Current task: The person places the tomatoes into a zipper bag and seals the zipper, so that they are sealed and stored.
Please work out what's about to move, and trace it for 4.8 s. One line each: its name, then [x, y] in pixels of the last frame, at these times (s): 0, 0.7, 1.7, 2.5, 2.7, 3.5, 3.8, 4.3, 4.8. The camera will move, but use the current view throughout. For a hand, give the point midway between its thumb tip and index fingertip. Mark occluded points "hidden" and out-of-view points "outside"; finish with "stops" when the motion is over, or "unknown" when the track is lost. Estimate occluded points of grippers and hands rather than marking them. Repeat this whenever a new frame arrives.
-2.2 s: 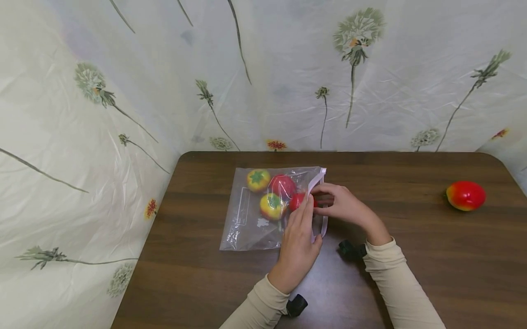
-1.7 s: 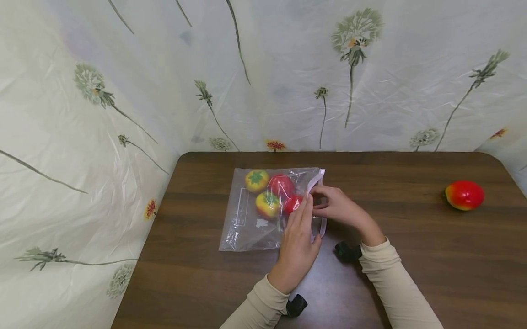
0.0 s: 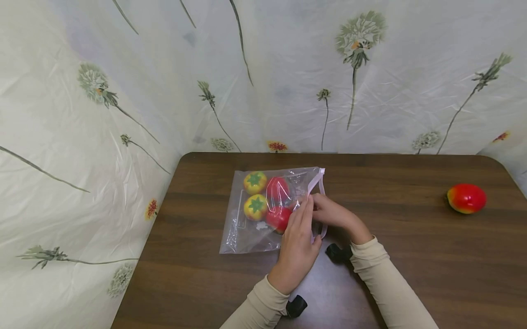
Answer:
right hand: [307, 209] [314, 208] [335, 207] [364, 204] [371, 202] [419, 185] [443, 184] [471, 187] [478, 195]

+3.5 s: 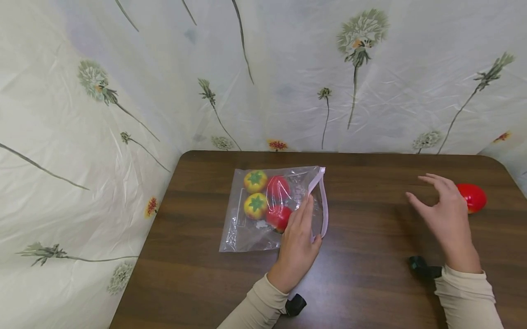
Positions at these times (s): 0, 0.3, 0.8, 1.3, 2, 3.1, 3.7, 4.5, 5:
red tomato with yellow top: [469, 198] [469, 198] [467, 198] [473, 199] [460, 196] [414, 195] [396, 195] [371, 196] [359, 195]
right hand: [419, 185] [443, 184] [471, 187] [478, 195] [471, 192] [425, 192] [406, 193] [382, 194] [369, 192]

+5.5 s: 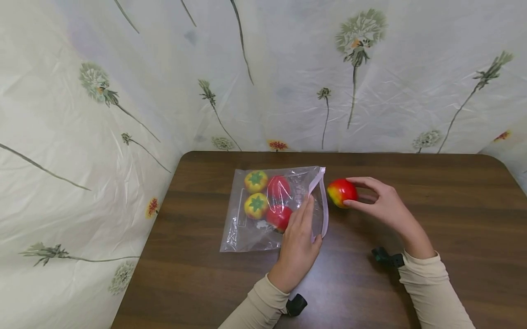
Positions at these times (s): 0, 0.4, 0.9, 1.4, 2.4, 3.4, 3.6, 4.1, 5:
red tomato with yellow top: [343, 193] [328, 192] [315, 191] [311, 193] [301, 196] [294, 199] [292, 199] [288, 199] [285, 202]
right hand: [352, 191] [339, 190] [328, 189] [324, 191] [314, 194] [311, 194] [310, 194] stops

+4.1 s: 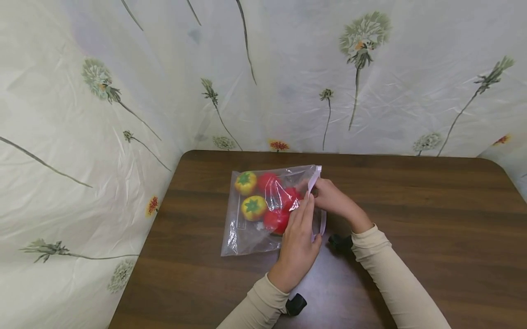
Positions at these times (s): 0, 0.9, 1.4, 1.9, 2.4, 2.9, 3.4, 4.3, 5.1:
clear zipper bag: [273, 211] [274, 213] [273, 213] [273, 213] [274, 213] [274, 213] [274, 214] [289, 205] [307, 204]
red tomato: [277, 221] [277, 221] [277, 221] [277, 221] [277, 221] [277, 221] [277, 221] [308, 222] [316, 234]
red tomato with yellow top: [289, 199] [286, 202] [287, 202] [287, 202] [287, 202] [287, 202] [287, 202] [300, 194] [306, 198]
red tomato: [268, 186] [268, 186] [268, 186] [268, 186] [268, 186] [268, 186] [268, 186] [278, 192] [288, 199]
yellow-topped tomato with green leaves: [254, 208] [254, 208] [254, 208] [254, 208] [254, 208] [254, 208] [254, 208] [273, 215] [284, 221]
yellow-topped tomato with green leaves: [245, 184] [245, 184] [245, 184] [245, 184] [245, 184] [245, 184] [245, 184] [252, 204] [269, 218]
left hand: [326, 214] [328, 215] [327, 215] [328, 213] [329, 207] [331, 208] [333, 209] [317, 200] [272, 173]
right hand: [308, 194] [306, 195] [313, 200] [324, 207] [333, 226] [326, 241] [326, 240] [354, 215] [374, 192]

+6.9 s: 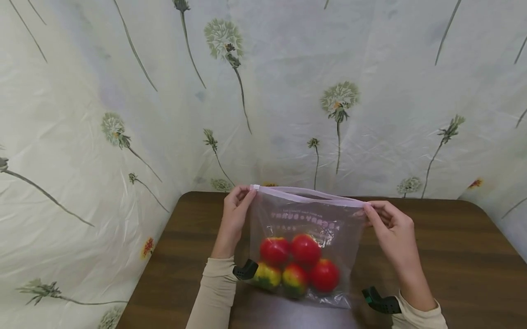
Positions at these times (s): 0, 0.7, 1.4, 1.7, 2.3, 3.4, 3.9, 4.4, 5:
clear zipper bag: [306, 245] [307, 260] stops
red tomato: [324, 275] [334, 289] stops
red tomato with yellow top: [306, 249] [311, 264] stops
red tomato: [275, 251] [279, 270] stops
yellow-topped tomato with green leaves: [295, 281] [304, 300] stops
yellow-topped tomato with green leaves: [267, 276] [273, 300] [275, 302] stops
left hand: [266, 191] [263, 206] [267, 208] [267, 208] [268, 207] [270, 208] [269, 207] [271, 207] [273, 209]
right hand: [369, 206] [368, 210] [369, 212] [372, 203] [316, 198] [269, 204] [269, 206] [270, 206] [273, 209]

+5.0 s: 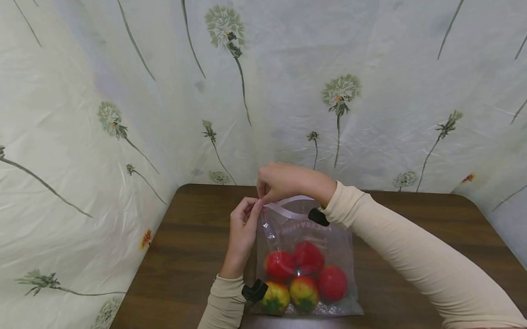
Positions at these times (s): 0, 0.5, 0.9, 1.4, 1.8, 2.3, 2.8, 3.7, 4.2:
clear zipper bag: [306, 256] [306, 256] [305, 255] [301, 254] [296, 253] [291, 252] stops
red tomato: [332, 283] [332, 284] [332, 285] [328, 284] [323, 282] [318, 279] stops
red tomato with yellow top: [309, 258] [309, 259] [310, 260] [306, 260] [302, 258] [298, 256] [296, 256] stops
red tomato: [279, 266] [279, 267] [279, 266] [275, 265] [270, 263] [266, 261] stops
yellow-topped tomato with green leaves: [304, 293] [304, 294] [303, 295] [299, 293] [294, 290] [290, 288] [289, 287] stops
yellow-topped tomato with green leaves: [275, 297] [275, 297] [274, 297] [270, 294] [265, 292] [262, 291] [261, 290] stops
left hand: [273, 202] [269, 201] [265, 200] [259, 199] [254, 198] [249, 197] stops
right hand: [273, 202] [280, 202] [288, 202] [301, 201] [309, 201] [321, 200] [330, 200] [346, 201] [346, 200]

